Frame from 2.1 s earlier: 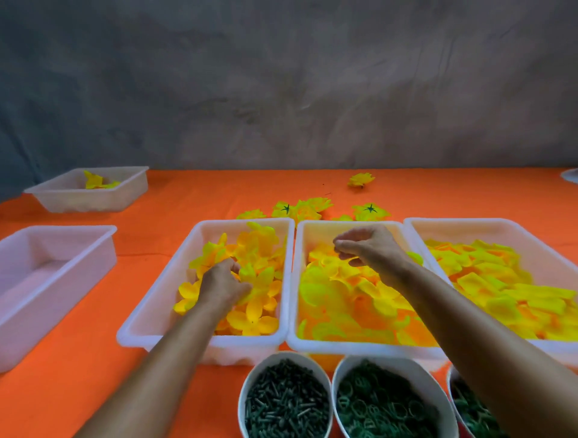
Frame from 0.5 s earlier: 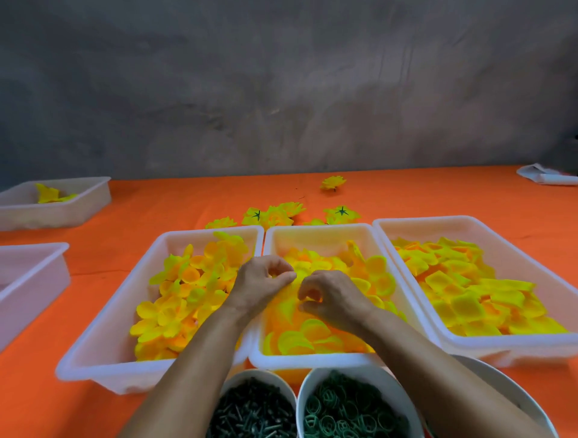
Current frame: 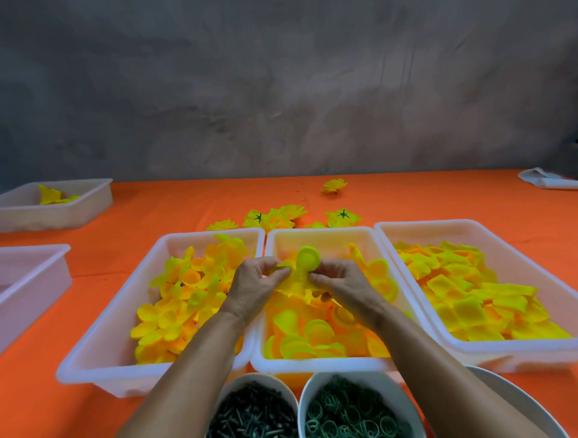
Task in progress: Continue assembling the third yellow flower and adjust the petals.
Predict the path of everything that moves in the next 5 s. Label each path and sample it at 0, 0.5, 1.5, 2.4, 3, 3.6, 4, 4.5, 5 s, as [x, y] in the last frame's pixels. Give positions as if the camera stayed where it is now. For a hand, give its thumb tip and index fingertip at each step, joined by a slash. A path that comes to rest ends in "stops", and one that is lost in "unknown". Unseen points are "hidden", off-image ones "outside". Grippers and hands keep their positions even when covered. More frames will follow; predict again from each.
yellow rounded petal layer: [303, 268] [319, 258] [307, 265] [352, 275] [358, 272] [354, 272] [368, 300] hidden hidden
yellow rounded petal layer: hidden hidden [282, 268] [297, 272] [312, 270] [320, 265] [326, 286] hidden hidden
left hand: [291, 269]/[292, 272] [300, 277]/[298, 269] [291, 266]/[288, 246] [308, 275]/[293, 270] [322, 276]/[308, 270] [342, 269]/[321, 260] [328, 298]/[306, 274] [358, 268]/[336, 242] [427, 261]/[413, 251]
right hand: [308, 274]/[300, 275] [321, 256]/[318, 256] [306, 270]/[302, 266] [351, 287]/[356, 288] [350, 277]/[352, 273] [342, 277]/[351, 275] [390, 264]/[389, 257] [453, 315]/[436, 295] [462, 276]/[466, 282]

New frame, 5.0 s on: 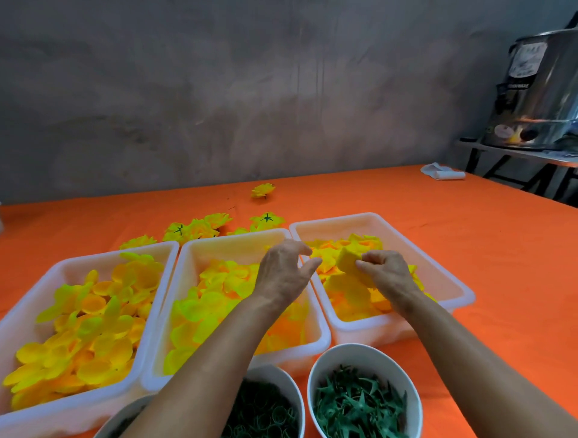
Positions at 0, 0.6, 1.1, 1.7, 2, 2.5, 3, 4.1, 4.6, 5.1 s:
yellow pointed petal layer: [355, 266] [345, 270] [361, 233] [333, 272] [335, 272] [330, 273] [342, 267] [341, 271] [352, 266] [369, 252]
left hand: [319, 255]/[310, 247] [333, 268]/[328, 267] [316, 241]/[315, 241] [330, 259]/[327, 268] [330, 261]/[323, 267] [326, 264]/[326, 280] [327, 273]/[328, 280] [338, 263]/[332, 280] [337, 272]/[335, 276] [329, 274]/[328, 278]
right hand: [355, 264]/[356, 269] [349, 256]/[347, 251] [363, 223]/[370, 225] [327, 280]/[335, 280] [331, 277]/[335, 273] [323, 287]/[337, 282] [345, 264]/[347, 255] [329, 275]/[356, 274] [356, 253]/[368, 259] [383, 245]/[396, 242]

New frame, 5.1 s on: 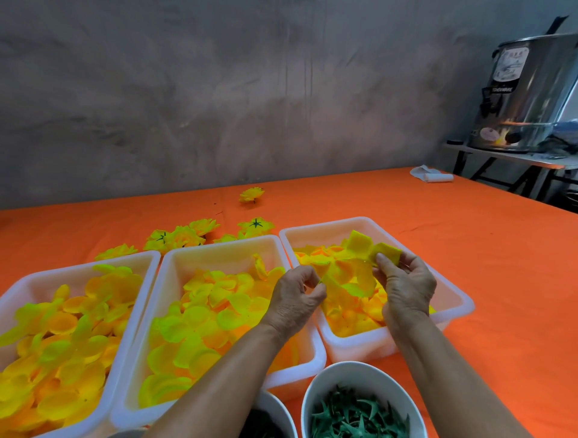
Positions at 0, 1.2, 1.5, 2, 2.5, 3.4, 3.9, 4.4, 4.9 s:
yellow pointed petal layer: [363, 259] [344, 276] [347, 272] [368, 269] [387, 254] [361, 288] [364, 262] [384, 247] [366, 251]
yellow pointed petal layer: hidden hidden [325, 263] [314, 262] [308, 267] [309, 266] [323, 264] [345, 302] hidden
left hand: [322, 284]/[320, 289] [343, 287]/[332, 289] [325, 272]/[326, 271] [316, 268]/[308, 257] [320, 271]/[306, 266] [311, 271]/[315, 265] [317, 266]/[315, 269] [341, 289]/[342, 287] [359, 272]/[334, 249]
right hand: [378, 252]/[391, 249] [329, 273]/[363, 279] [346, 258]/[352, 264] [368, 255]/[371, 251] [375, 257]/[378, 251] [358, 288]/[358, 300] [367, 261]/[373, 272] [386, 255]/[390, 249] [377, 254]/[381, 249]

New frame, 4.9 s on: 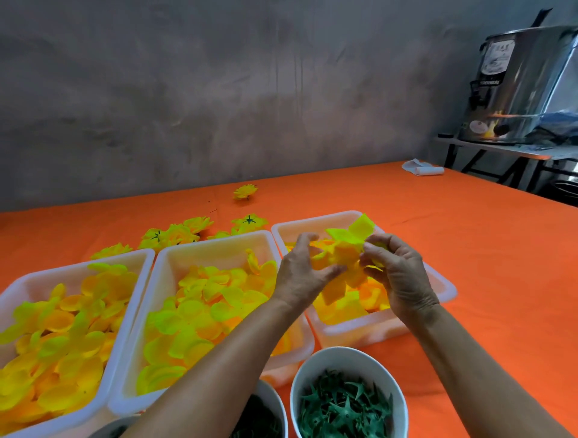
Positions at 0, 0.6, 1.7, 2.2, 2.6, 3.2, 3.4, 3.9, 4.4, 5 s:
yellow pointed petal layer: [352, 242] [363, 238] [342, 265] [318, 306] hidden hidden hidden hidden hidden hidden
left hand: [346, 263]/[323, 241] [329, 246]/[323, 246] [241, 265]/[250, 282] [129, 384]/[130, 380] outside outside outside outside outside outside
right hand: [363, 245]/[366, 239] [363, 242]/[368, 238] [364, 274]/[355, 266] [307, 290]/[326, 323] [188, 365]/[191, 380] outside outside outside outside outside

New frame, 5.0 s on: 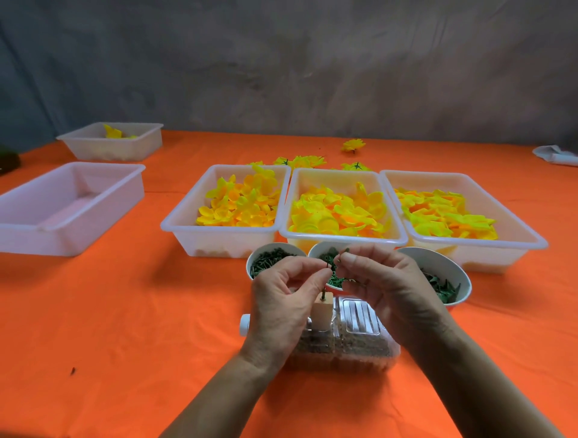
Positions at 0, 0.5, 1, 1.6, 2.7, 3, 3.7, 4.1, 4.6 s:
small dark green plastic tube: [343, 254] [341, 240] [332, 242] [331, 242] [327, 254] [322, 284] [325, 295] stops
left hand: [331, 270]/[330, 266] [332, 254]/[336, 248] [336, 255]/[330, 255] [339, 256]/[333, 258] [319, 261]/[325, 255] [323, 258]/[329, 257] [333, 278]/[330, 283] [259, 204]/[258, 218] [252, 199]/[245, 208]
right hand: [348, 264]/[340, 258] [346, 251]/[338, 247] [333, 251]/[327, 246] [325, 250]/[325, 249] [322, 257]/[321, 262] [318, 284]/[328, 298] [321, 286]/[323, 294] [319, 295]/[325, 299] [318, 292]/[323, 291]

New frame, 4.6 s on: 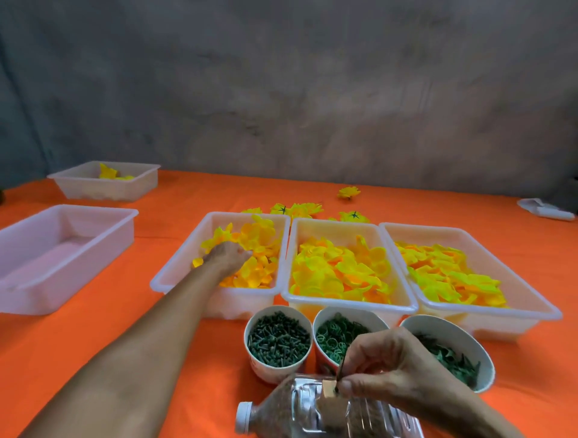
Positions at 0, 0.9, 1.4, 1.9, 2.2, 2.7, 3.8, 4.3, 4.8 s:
yellow four-lobed petal layer: hidden [257, 249] [329, 257] [347, 287] [354, 299] [355, 335] [356, 332] [346, 333] [343, 334]
left hand: [251, 253]/[242, 262] [254, 250]/[251, 231] [320, 268]/[320, 237] [348, 285]/[343, 261] [355, 300]/[345, 266] [354, 339]/[343, 302] [362, 356]/[353, 344] [348, 346]/[348, 334] [341, 329]/[342, 328]
right hand: [334, 390]/[341, 388] [342, 313]/[339, 308] [333, 256]/[320, 257] [344, 283]/[342, 285] [353, 299]/[344, 294] [350, 335]/[343, 333] [349, 328]/[355, 330] [335, 328]/[343, 329] [335, 329]/[341, 336]

